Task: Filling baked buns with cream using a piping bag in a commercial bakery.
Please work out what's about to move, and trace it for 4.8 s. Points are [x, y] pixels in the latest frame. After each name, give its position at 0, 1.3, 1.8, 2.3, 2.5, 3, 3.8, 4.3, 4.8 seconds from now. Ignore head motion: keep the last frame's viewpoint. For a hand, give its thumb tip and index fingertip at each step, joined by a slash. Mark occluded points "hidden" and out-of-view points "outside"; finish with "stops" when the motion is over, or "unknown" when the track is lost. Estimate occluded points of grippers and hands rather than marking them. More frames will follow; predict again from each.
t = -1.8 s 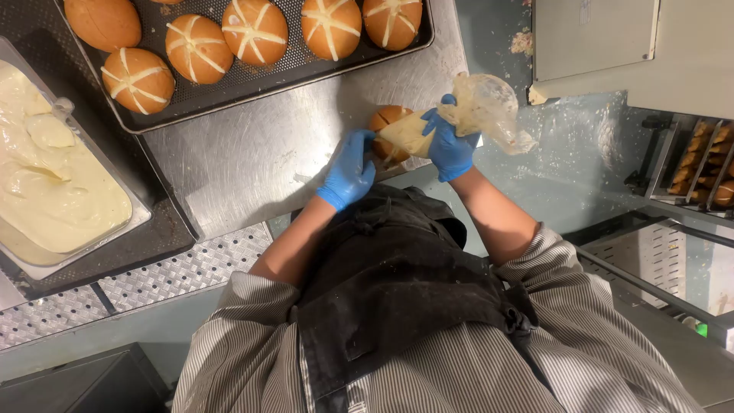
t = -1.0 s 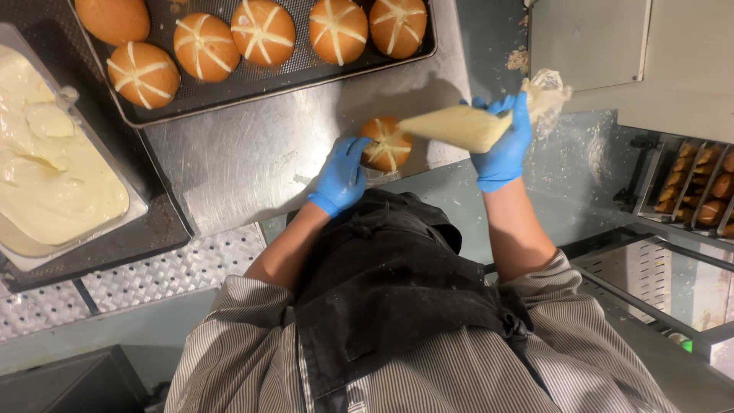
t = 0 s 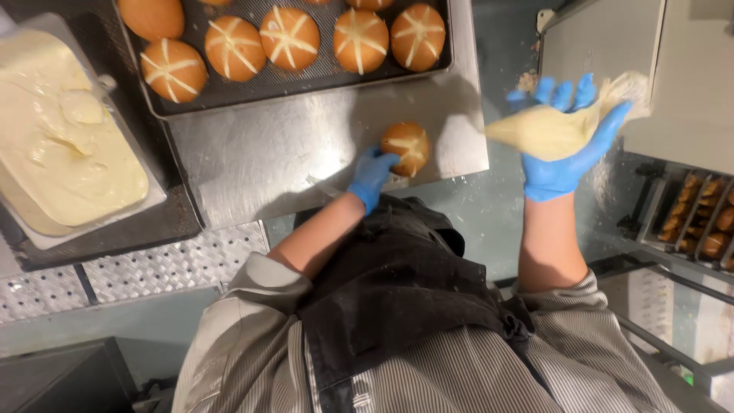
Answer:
cream-filled piping bag: [556, 128] [565, 127] [573, 119] [547, 99] [505, 104] [467, 90] [450, 92] [447, 101] [460, 105]
round scored bun: [405, 149] outside outside hidden hidden hidden hidden hidden hidden
round scored bun: hidden outside outside [389, 102] [390, 106] [393, 105] [388, 103] [397, 106] [400, 111]
left hand: [395, 156]/[393, 149] outside [362, 47]/outside [387, 143]/[381, 110] [391, 143]/[380, 110] [394, 144]/[383, 112] [363, 120]/[379, 88] [379, 144]/[378, 114] [374, 130]/[388, 103]
right hand: [616, 91]/[580, 88] [621, 119]/[578, 107] [633, 109]/[591, 89] [574, 86]/[553, 82] [553, 79]/[518, 80] [481, 69]/[456, 75] [435, 83]/[432, 83] [437, 96]/[434, 97] [453, 94]/[448, 94]

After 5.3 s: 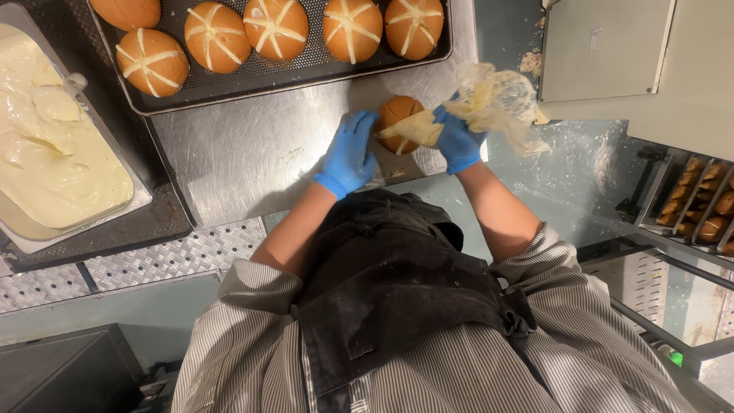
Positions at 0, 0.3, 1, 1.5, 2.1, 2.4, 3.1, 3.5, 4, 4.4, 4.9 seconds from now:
cream-filled piping bag: [454, 119] [505, 110] [446, 122] [461, 116] [468, 120] [431, 125] [497, 101] [456, 112] [497, 112] [550, 144] [587, 155]
round scored bun: [400, 124] [397, 129] [385, 131] [390, 132] [382, 139] [378, 140] [389, 125] [388, 125] [393, 126] [410, 124] outside
left hand: [368, 153]/[371, 114] [368, 148]/[382, 122] [369, 165]/[366, 129] [363, 144]/[379, 112] [364, 168]/[363, 138] [353, 171]/[360, 144] [386, 160]/[374, 127] [388, 164]/[368, 122] [377, 146]/[377, 140] [393, 131]/[395, 117] outside
right hand: [452, 104]/[445, 104] [546, 69]/[528, 88] [433, 111]/[427, 119] [464, 97]/[456, 97] [473, 101]/[462, 111] [419, 119]/[414, 123] [535, 82]/[511, 78] [446, 93]/[435, 109] [530, 83]/[503, 92] [596, 133]/[559, 128] [640, 148]/[603, 146]

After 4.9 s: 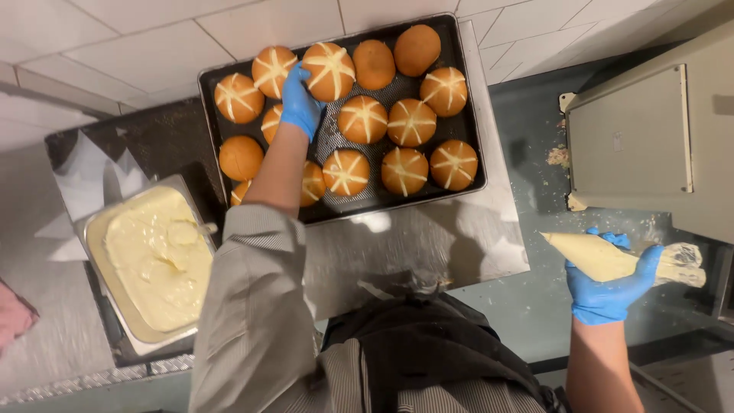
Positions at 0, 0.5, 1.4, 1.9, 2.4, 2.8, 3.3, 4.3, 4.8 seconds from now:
cream-filled piping bag: [608, 258] [593, 259] [551, 234] [499, 226] [477, 224] [466, 225] [471, 230] [475, 223] [530, 222]
round scored bun: [374, 64] [380, 55] [423, 220] [422, 228] [420, 227] [420, 227] [423, 228] [424, 232] [416, 239]
left hand: [307, 71]/[310, 58] [379, 81]/[382, 32] [416, 249]/[411, 221] [418, 252]/[415, 224] [421, 262]/[414, 232] [398, 249]/[396, 223] [402, 260]/[410, 236] [394, 254]/[405, 230] [399, 258]/[406, 240]
right hand: [659, 255]/[621, 251] [643, 255]/[607, 253] [594, 218]/[561, 215] [523, 211]/[500, 208] [465, 212]/[450, 218] [454, 216]/[450, 223] [464, 220]/[457, 222] [464, 213]/[461, 213] [565, 198]/[533, 200]

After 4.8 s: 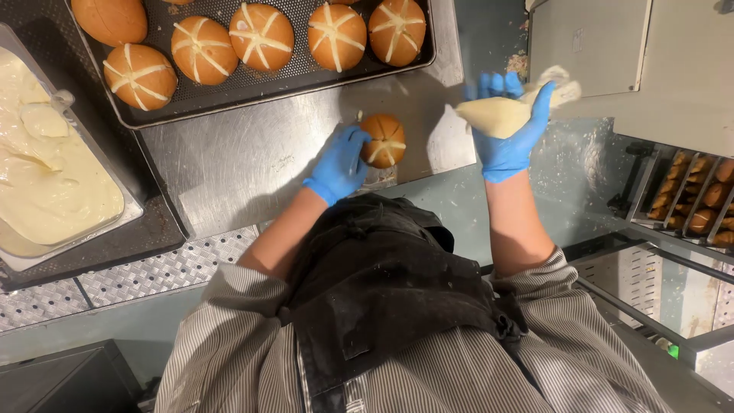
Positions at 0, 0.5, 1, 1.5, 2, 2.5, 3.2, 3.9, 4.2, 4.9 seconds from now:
cream-filled piping bag: [508, 114] [456, 118] [439, 110] [486, 106] [436, 114] [450, 109] [453, 111] [503, 103] [531, 137] [563, 147]
round scored bun: [381, 140] [377, 139] [379, 138] [378, 142] [369, 135] [372, 138] [380, 132] [389, 131] [397, 125] outside
left hand: [361, 164]/[369, 142] [366, 175]/[361, 140] [351, 162]/[351, 130] [362, 172]/[358, 141] [364, 165]/[360, 139] [344, 152]/[354, 112] [371, 163]/[359, 124] [378, 144]/[378, 138] [391, 131]/[385, 123] outside
right hand: [550, 82]/[515, 85] [442, 102]/[428, 121] [430, 102]/[425, 93] [517, 77]/[482, 82] [413, 103]/[404, 109] [442, 82]/[429, 101] [427, 100]/[419, 113] [534, 70]/[499, 82] [565, 114]/[536, 125] [602, 134]/[567, 140]

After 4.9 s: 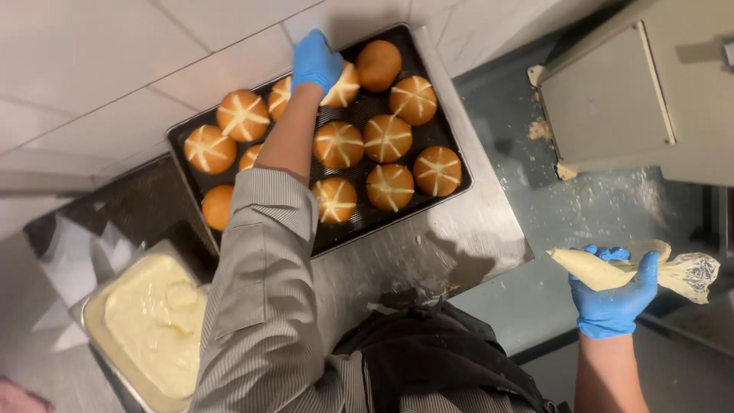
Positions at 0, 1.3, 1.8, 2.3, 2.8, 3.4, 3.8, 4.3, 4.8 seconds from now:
cream-filled piping bag: [619, 272] [652, 312] [613, 259] [557, 254] [529, 260] [506, 249] [499, 238] [545, 236] [512, 252]
round scored bun: [338, 84] [306, 77] hidden hidden hidden hidden hidden hidden hidden
round scored bun: [378, 65] [355, 75] [446, 258] [457, 265] [453, 262] [444, 254] stops
left hand: [341, 57]/[330, 51] [359, 71]/[349, 58] [451, 285]/[464, 264] [455, 293]/[448, 266] [456, 295]/[439, 265] [422, 291]/[425, 273] [426, 282]/[439, 256] [422, 282]/[441, 258] [429, 287]/[431, 265]
right hand: [656, 259]/[621, 266] [692, 297]/[661, 298] [650, 237]/[620, 236] [575, 235]/[558, 241] [511, 255]/[499, 267] [487, 244]/[476, 253] [475, 232]/[468, 244] [568, 217]/[542, 220] [487, 253]/[475, 262]

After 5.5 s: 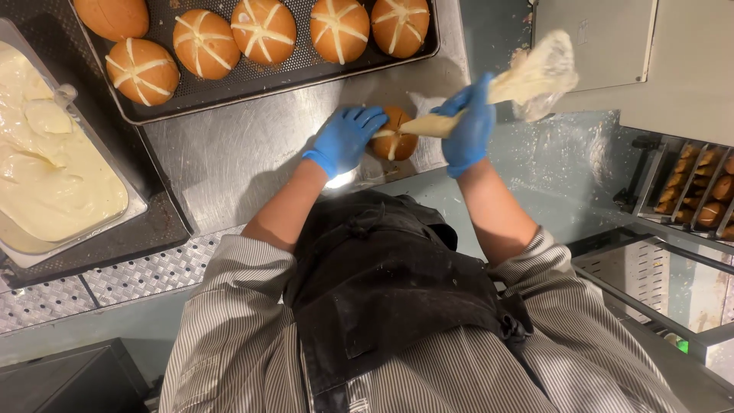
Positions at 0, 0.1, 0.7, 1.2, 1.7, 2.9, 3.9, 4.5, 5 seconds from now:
cream-filled piping bag: [487, 98] [486, 111] [457, 111] [449, 108] [497, 108] [484, 98] [442, 105] [515, 118] [431, 119]
round scored bun: [392, 133] [391, 138] [388, 137] [386, 135] [392, 133] [389, 130] [388, 141] [388, 146] [380, 147]
left hand: [359, 144]/[382, 117] [363, 152]/[379, 124] [369, 158]/[377, 145] [359, 148]/[364, 141] [373, 161]/[375, 135] [358, 148]/[375, 115] [361, 165]/[366, 148] [359, 169]/[370, 142] [362, 170]/[361, 143]
right hand: [487, 78]/[463, 100] [518, 78]/[489, 94] [428, 108]/[417, 126] [427, 100]/[417, 118] [517, 85]/[497, 94] [489, 74]/[473, 96] [410, 109]/[403, 127] [520, 96]/[501, 127] [398, 119]/[393, 134]

